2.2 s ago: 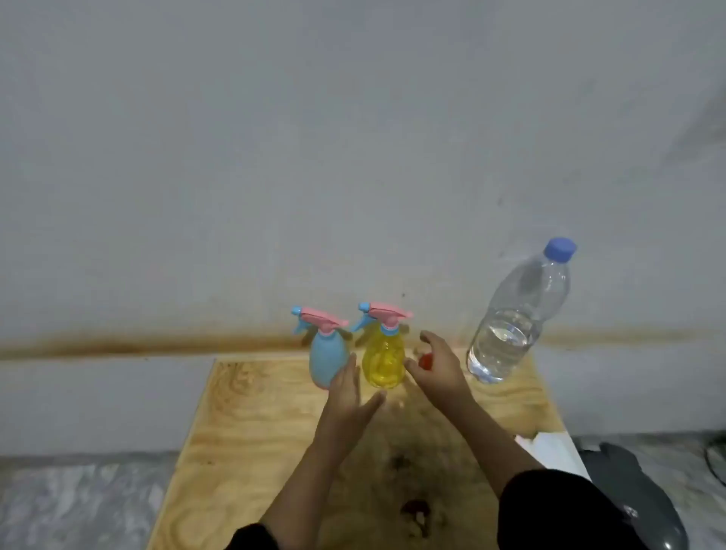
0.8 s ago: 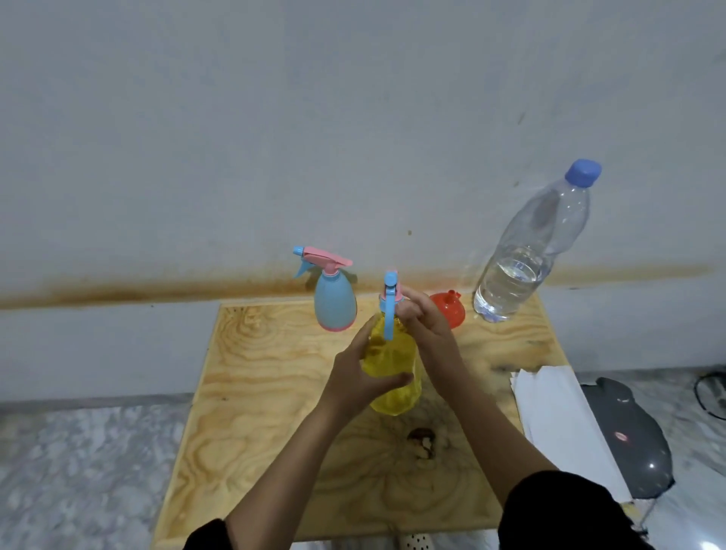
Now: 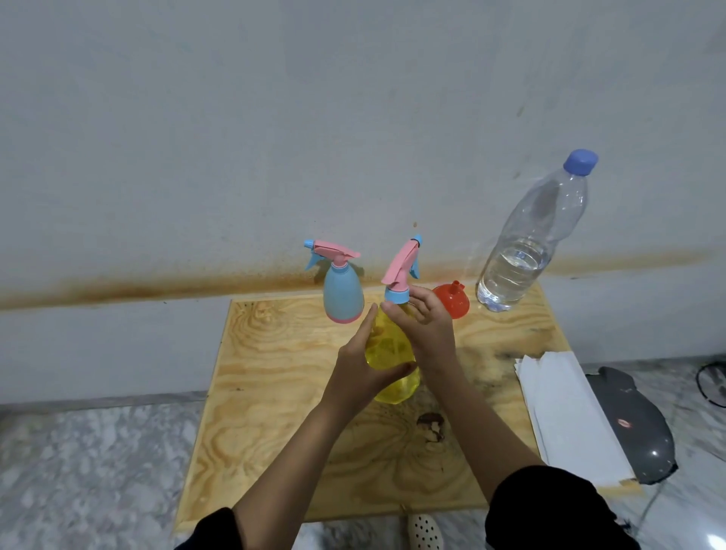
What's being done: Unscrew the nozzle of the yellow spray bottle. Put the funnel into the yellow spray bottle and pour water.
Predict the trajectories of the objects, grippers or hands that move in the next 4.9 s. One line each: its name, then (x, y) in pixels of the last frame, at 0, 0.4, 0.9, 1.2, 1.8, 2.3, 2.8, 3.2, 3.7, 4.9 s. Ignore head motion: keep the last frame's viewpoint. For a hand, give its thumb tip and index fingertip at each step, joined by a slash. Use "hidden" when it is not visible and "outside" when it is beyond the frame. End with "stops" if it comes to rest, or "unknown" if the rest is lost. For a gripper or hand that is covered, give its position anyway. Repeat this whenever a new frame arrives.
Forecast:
yellow spray bottle body: (392, 355) (392, 355) (389, 352) (378, 351) (366, 354) (370, 362) stops
pink and blue spray nozzle with tube: (402, 268) (397, 268) (394, 259) (407, 228) (443, 295) (410, 336) stops
red funnel: (451, 299) (451, 299) (451, 299) (451, 299) (451, 299) (451, 299) (451, 299) (451, 299) (446, 293) (438, 310)
left hand: (419, 361)/(375, 303) (416, 362)/(379, 301) (413, 363)/(383, 307) (397, 373)/(371, 318) (386, 375)/(357, 329) (389, 382)/(356, 334) (389, 377)/(353, 333) (389, 375)/(352, 335) (388, 372)/(351, 334) (390, 378)/(353, 334)
right hand: (383, 304)/(396, 287) (383, 306)/(404, 289) (388, 291)/(394, 281) (400, 266)/(400, 254) (439, 314)/(437, 320) (416, 346)/(415, 353) (418, 346)/(420, 346) (437, 304)/(458, 277) (437, 308)/(453, 289) (443, 314)/(445, 298)

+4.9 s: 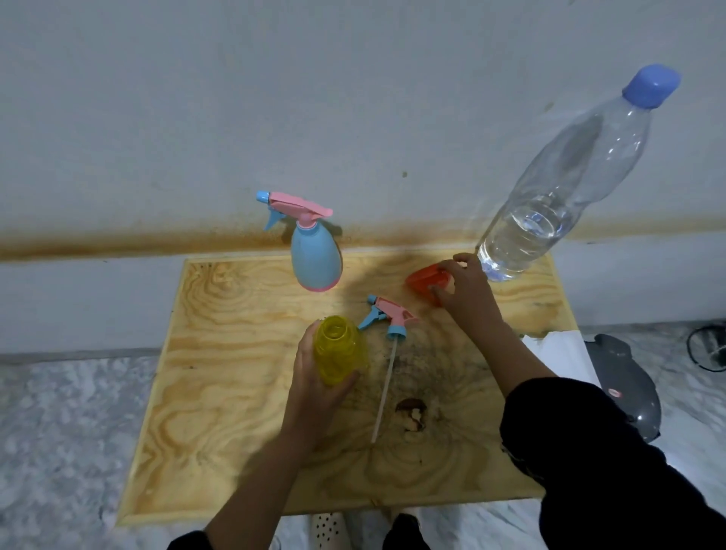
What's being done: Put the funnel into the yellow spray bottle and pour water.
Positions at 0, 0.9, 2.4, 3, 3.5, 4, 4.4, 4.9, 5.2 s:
yellow spray bottle body: (339, 352) (343, 335) (343, 338) (327, 332) stops
red funnel: (429, 284) (354, 300) (329, 317) stops
large clear water bottle: (565, 185) (565, 185) (565, 185) (565, 185) (565, 185) (572, 189) (581, 218) (580, 377) (580, 397)
blue bottle cap: (651, 86) (651, 86) (651, 86) (651, 86) (651, 86) (643, 90) (685, 110) outside outside
left hand: (365, 368)/(320, 316) (363, 363)/(335, 320) (350, 366)/(323, 319) (468, 392)/(433, 335) (677, 127)/(636, 54) (643, 113)/(636, 65) (682, 135)/(673, 79) (720, 344)/(711, 275) outside
right hand: (435, 286)/(439, 266) (375, 327)/(380, 305) (373, 344)/(359, 299) (587, 386)/(588, 319) (563, 260)/(597, 216) (510, 232)/(558, 203) (510, 259)/(558, 225) (509, 412)/(557, 349) (511, 424)/(557, 362)

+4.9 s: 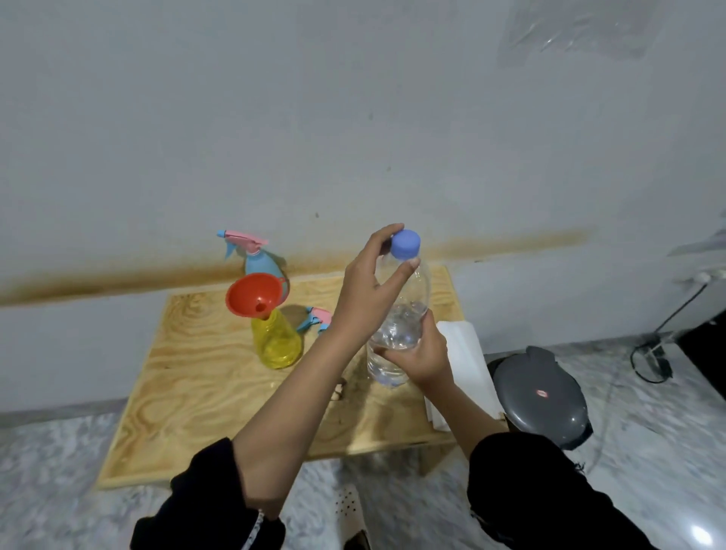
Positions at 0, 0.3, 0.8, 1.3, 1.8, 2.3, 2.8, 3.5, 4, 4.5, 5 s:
large clear water bottle: (400, 313) (402, 325) (412, 328) (404, 335) (399, 332) (408, 328) (399, 330) (399, 318) (403, 322) (377, 308) (355, 292)
blue bottle cap: (405, 244) (409, 259) (407, 265) (406, 265) (406, 262) (404, 262) (337, 308) (352, 399) stops
left hand: (416, 261)/(405, 229) (416, 268)/(416, 242) (421, 272)/(406, 251) (417, 267)/(409, 250) (410, 263)/(405, 232) (425, 259)/(394, 254) (349, 315)/(335, 302) (357, 406)/(345, 390) (413, 303)/(383, 255) (398, 294)/(353, 241) (338, 266)/(293, 246)
right hand: (372, 348)/(404, 308) (375, 358)/(407, 318) (369, 358)/(406, 324) (379, 339)/(422, 280) (375, 333)/(424, 279) (380, 336)/(424, 281) (371, 339)/(428, 280) (373, 334)/(432, 283) (377, 364)/(428, 306) (357, 352)/(394, 302) (381, 337)/(375, 270)

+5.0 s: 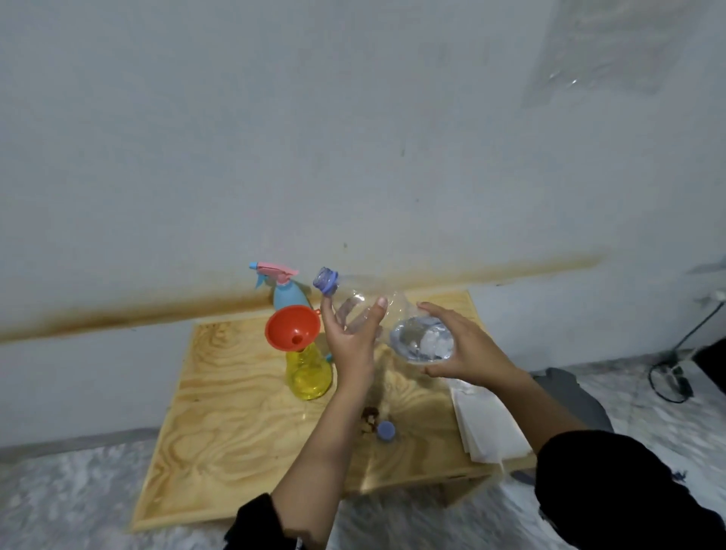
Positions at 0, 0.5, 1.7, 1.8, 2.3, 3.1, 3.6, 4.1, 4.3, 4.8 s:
large clear water bottle: (394, 323) (410, 331) (416, 318) (417, 318) (408, 324) (429, 318) (437, 331) (440, 331) (444, 330) (439, 335)
left hand: (382, 301)/(337, 281) (371, 312)/(339, 309) (363, 304)/(331, 316) (366, 303)/(335, 313) (375, 289)/(333, 297) (458, 304)/(415, 254) (469, 330)/(434, 274) (468, 328)/(437, 272) (473, 328)/(443, 268) (462, 331)/(423, 272)
right hand: (423, 369)/(415, 302) (442, 360)/(417, 297) (445, 340)/(413, 282) (447, 341)/(415, 282) (438, 355)/(417, 294) (409, 366)/(440, 309) (411, 375)/(444, 323) (414, 371)/(445, 320) (415, 373)/(448, 321) (430, 379)/(449, 336)

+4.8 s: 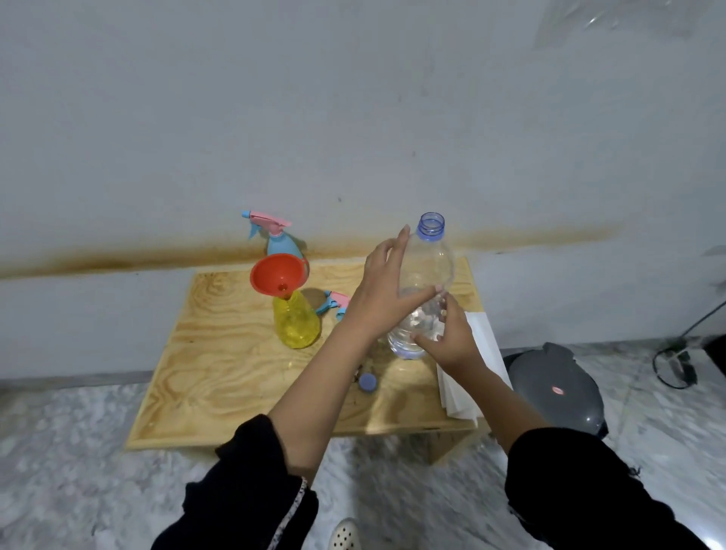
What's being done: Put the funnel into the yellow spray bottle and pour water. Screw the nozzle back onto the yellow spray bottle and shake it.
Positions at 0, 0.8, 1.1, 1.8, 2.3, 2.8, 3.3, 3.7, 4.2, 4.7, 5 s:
yellow spray bottle body: (296, 320) (296, 320) (294, 318) (298, 315) (299, 315) (279, 313) stops
pink and blue spray nozzle with tube: (338, 301) (338, 301) (338, 301) (338, 301) (338, 301) (338, 301) (338, 301) (339, 299) (335, 296) (297, 227) (260, 184)
red funnel: (279, 274) (279, 274) (275, 273) (277, 254) (344, 314) (355, 313) (364, 308) stops
left hand: (439, 283)/(406, 222) (294, 323)/(264, 296) (291, 324)/(280, 305) (294, 320)/(281, 293) (302, 316)/(282, 289) (284, 313)/(263, 290) (284, 314)/(264, 289) (285, 316)/(262, 291) (283, 314)/(263, 293) (284, 317)/(264, 290) (282, 315)/(270, 293)
right hand: (408, 332)/(434, 294) (259, 294)/(308, 265) (253, 293)/(299, 256) (264, 276)/(311, 237) (327, 319)/(369, 303) (345, 316)/(390, 302) (340, 306)/(368, 282) (335, 296)/(347, 289) (328, 296)/(338, 288) (286, 234)/(293, 216) (247, 193)/(258, 169)

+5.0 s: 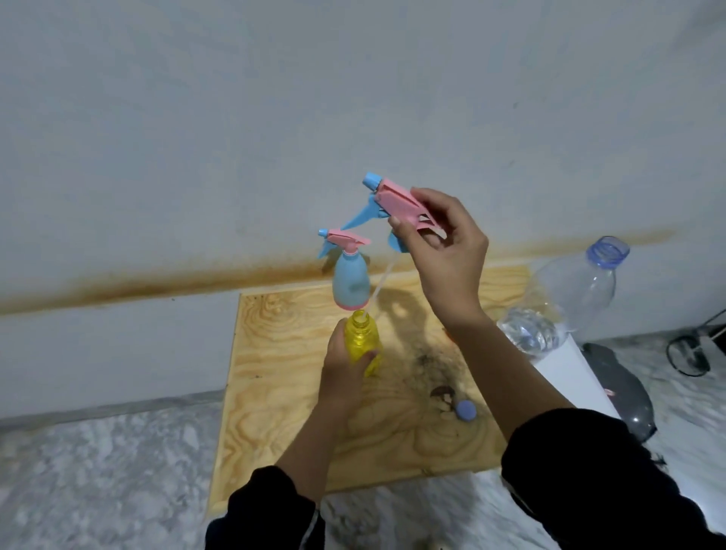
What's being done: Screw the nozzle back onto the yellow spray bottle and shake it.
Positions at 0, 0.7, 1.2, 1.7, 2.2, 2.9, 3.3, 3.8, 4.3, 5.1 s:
yellow spray bottle body: (363, 342) (360, 346) (359, 348) (358, 346) (370, 342) (393, 336) (397, 344) (398, 349) (387, 363) (414, 416)
pink and blue spray nozzle with tube: (403, 208) (354, 302) (358, 304) (362, 297) (366, 287) (393, 259) (395, 263) (396, 250) (405, 271) (400, 323)
left hand: (378, 346)/(357, 320) (378, 353)/(348, 319) (384, 354)/(355, 323) (375, 349)/(352, 318) (387, 349)/(366, 313) (401, 334)/(372, 282) (421, 356)/(364, 282) (419, 362)/(372, 286) (409, 377)/(376, 301) (433, 424)/(376, 359)
right hand: (396, 220)/(414, 192) (349, 310)/(354, 296) (348, 331)/(355, 300) (355, 333)/(368, 317) (366, 320)/(381, 297) (385, 293)/(390, 260) (397, 284)/(395, 260) (399, 286)/(400, 267) (395, 299)/(392, 281) (380, 331)/(374, 316)

